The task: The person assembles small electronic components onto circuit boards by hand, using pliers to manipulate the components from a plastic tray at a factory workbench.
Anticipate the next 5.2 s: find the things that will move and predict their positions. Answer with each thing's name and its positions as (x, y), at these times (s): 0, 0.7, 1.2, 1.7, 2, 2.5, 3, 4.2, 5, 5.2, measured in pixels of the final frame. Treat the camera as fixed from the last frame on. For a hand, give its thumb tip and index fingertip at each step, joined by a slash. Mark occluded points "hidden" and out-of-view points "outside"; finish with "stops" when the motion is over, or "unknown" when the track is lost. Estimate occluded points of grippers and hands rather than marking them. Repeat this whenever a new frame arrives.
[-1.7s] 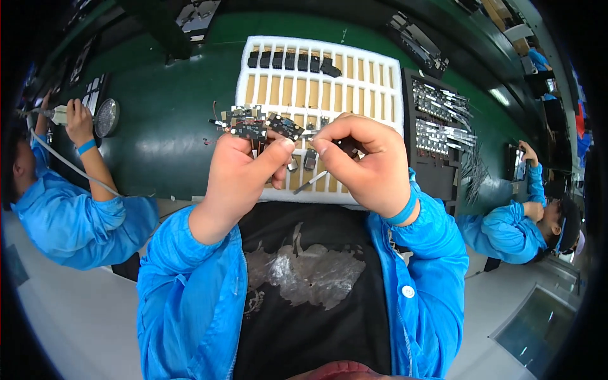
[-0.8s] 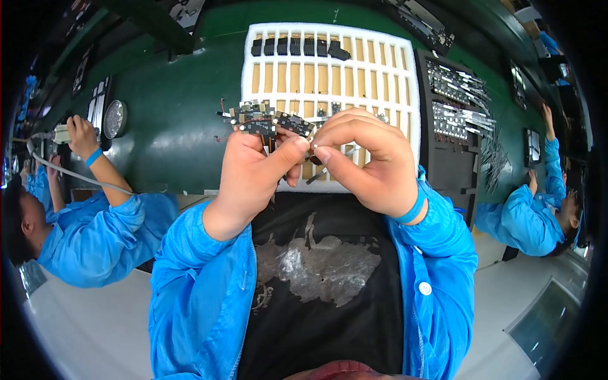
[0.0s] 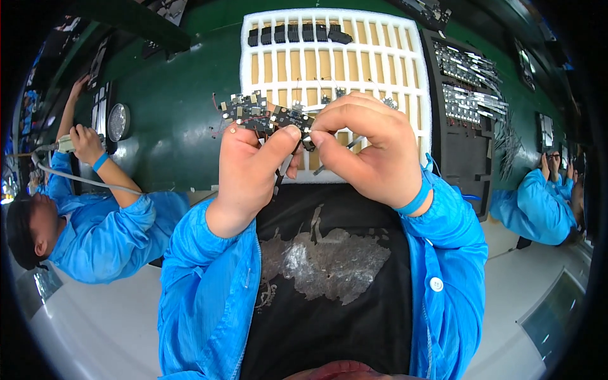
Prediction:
bunch of small black circuit boards: (247, 111) (240, 117) (241, 116) (243, 118) (241, 118) (237, 126) (239, 129) (248, 124) (259, 121) (263, 122)
small circuit board with ribbon cable: (291, 120) (289, 122) (289, 121) (290, 124) (288, 123) (285, 127) (286, 129) (293, 126) (301, 133) (302, 137)
left hand: (292, 127)/(297, 133) (294, 130)/(290, 134) (291, 134)/(284, 127) (294, 132)/(287, 123) (295, 131)/(288, 127) (295, 133)/(289, 137) (294, 135)/(288, 135) (298, 132)/(295, 133) (301, 140)/(302, 136) (305, 145)/(306, 141)
right hand: (325, 139)/(323, 132) (325, 140)/(324, 132) (325, 140)/(324, 135) (324, 141)/(324, 137) (325, 137)/(324, 133) (325, 139)/(324, 134) (324, 139)/(324, 136) (325, 139)/(326, 134) (331, 153)/(330, 152) (330, 156)/(330, 156)

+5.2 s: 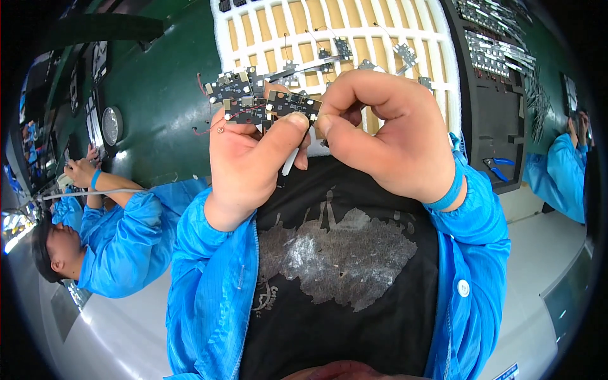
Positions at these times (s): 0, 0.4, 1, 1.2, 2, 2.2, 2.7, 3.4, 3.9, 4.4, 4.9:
bunch of small black circuit boards: (237, 96) (251, 84) (249, 99) (243, 96) (177, 116) (172, 128) (216, 134) (234, 106) (283, 97) (304, 112) (291, 100)
left hand: (299, 116)/(300, 110) (305, 110)/(311, 94) (298, 122)/(295, 120) (288, 120)/(285, 118) (164, 125)/(210, 120) (162, 136)/(205, 127) (208, 141)/(250, 139) (228, 117)/(283, 110) (286, 108)/(318, 134) (312, 120)/(340, 128) (294, 102)/(328, 118)
right hand: (334, 126)/(333, 125) (329, 125)/(329, 123) (316, 136)/(333, 129) (323, 134)/(339, 131) unknown

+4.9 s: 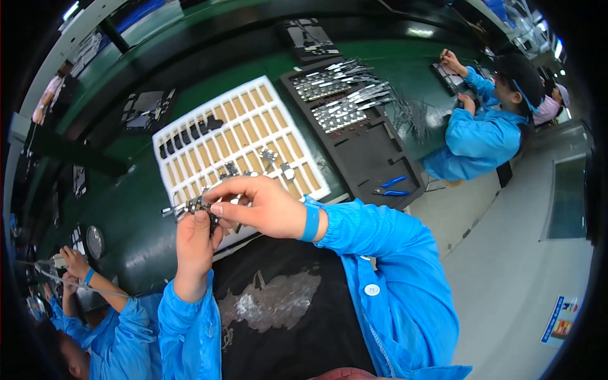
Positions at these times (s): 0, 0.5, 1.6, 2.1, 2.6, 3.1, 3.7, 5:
bunch of small black circuit boards: (199, 208) (186, 207) (176, 222) (174, 212) (180, 205) (161, 194) (161, 199) (169, 200)
small circuit board with ribbon cable: hidden hidden hidden hidden hidden (180, 192) (183, 194) (193, 202)
small black speaker module: hidden hidden hidden hidden (222, 136) (225, 181) (222, 190) (225, 193)
left hand: (198, 208)/(226, 215) (187, 209)/(206, 216) (181, 224)/(195, 221) (179, 213)/(190, 216) (195, 204)/(198, 202) (180, 190)/(187, 190) (182, 193)/(187, 195) (193, 202)/(194, 200)
right hand: (220, 213)/(212, 206) (202, 213)/(203, 208) (221, 134)/(217, 124) (217, 129)/(216, 124) (214, 142)/(210, 139) (210, 191)/(207, 188) (208, 198)/(208, 192) (217, 206)/(215, 207)

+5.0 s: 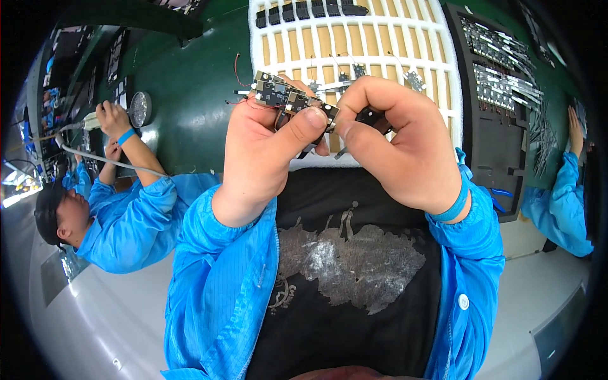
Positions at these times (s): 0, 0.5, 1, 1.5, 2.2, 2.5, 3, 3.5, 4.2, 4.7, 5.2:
bunch of small black circuit boards: (272, 91) (273, 91) (267, 98) (263, 100) (269, 98) (270, 99) (270, 100) (278, 101) (293, 105) (311, 118) (261, 99)
small circuit board with ribbon cable: (313, 108) (314, 108) (308, 108) (303, 111) (304, 110) (305, 113) (305, 114) (310, 116) (349, 127) (346, 126) outside
small black speaker module: (371, 118) (370, 116) (371, 116) (365, 119) (362, 129) (362, 130) (363, 131) (360, 130) hidden hidden (460, 4)
left hand: (318, 111)/(315, 105) (318, 112)/(314, 104) (318, 115)/(311, 107) (319, 120)/(304, 115) (302, 111)/(302, 117) (304, 115)/(307, 114) (306, 117)/(308, 115) (318, 120)/(307, 124) (314, 128)/(313, 126) (319, 133)/(336, 140) (258, 100)/(288, 110)
right hand: (350, 130)/(347, 130) (345, 127)/(343, 129) (343, 124)/(343, 127) (331, 128)/(334, 125) (333, 131)/(333, 123) (338, 130)/(336, 129) (334, 138)/(337, 131) (333, 139)/(338, 135) (370, 143)/(379, 145) (365, 131)/(363, 142) outside

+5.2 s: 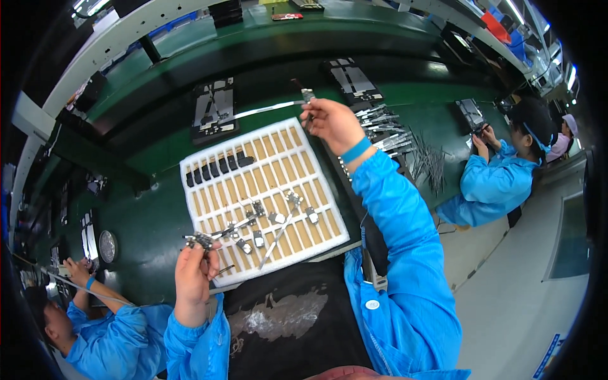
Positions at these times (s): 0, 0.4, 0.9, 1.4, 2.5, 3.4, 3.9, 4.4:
bunch of small black circuit boards: (199, 241) (176, 251) (176, 258) (193, 250) (206, 236) (209, 245) stops
small circuit board with ribbon cable: (308, 96) (325, 57) hidden hidden hidden hidden hidden hidden
small black speaker module: (310, 122) (322, 74) hidden hidden hidden hidden hidden hidden
small black speaker module: (247, 161) (247, 161) (247, 161) (241, 164) (230, 230) (245, 239) stops
left hand: (198, 243)/(217, 245) (171, 254)/(189, 253) (172, 255)/(189, 250) (191, 253)/(210, 246) (213, 236)/(224, 231) (222, 241)/(230, 241) stops
right hand: (315, 101)/(306, 108) (325, 59)/(320, 62) (344, 77)/(343, 73) (250, 169)/(246, 160) (249, 224)/(240, 216) (245, 242)/(244, 241) stops

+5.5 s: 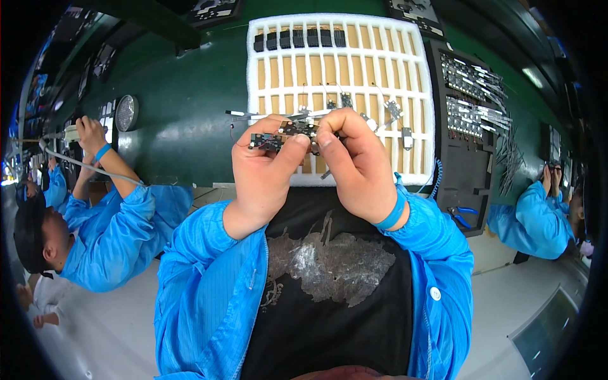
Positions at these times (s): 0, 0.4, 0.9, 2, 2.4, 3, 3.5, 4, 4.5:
bunch of small black circuit boards: (266, 142) (266, 142) (265, 144) (264, 145) (265, 144) (222, 151) (154, 160) (188, 150) (204, 151)
small circuit board with ribbon cable: (298, 129) (298, 130) (296, 129) (290, 130) (292, 134) (295, 147) (301, 56) (316, 62) (316, 62)
small black speaker module: (340, 141) (339, 140) (337, 140) (327, 150) (329, 150) (311, 112) (298, 86) (314, 87) (314, 87)
left hand: (302, 138)/(300, 137) (301, 139)/(298, 139) (301, 139)/(299, 138) (297, 142)/(296, 130) (292, 140)/(291, 136) (251, 152)/(254, 154) (159, 151)/(170, 144) (176, 147)/(205, 136) (191, 148)/(224, 138)
right hand: (322, 138)/(319, 140) (321, 139)/(319, 140) (320, 139)/(318, 140) (313, 146)/(321, 141) (316, 148)/(319, 147) (304, 163)/(323, 166) (298, 61)/(302, 78) (334, 58)/(344, 61) (344, 42)/(347, 30)

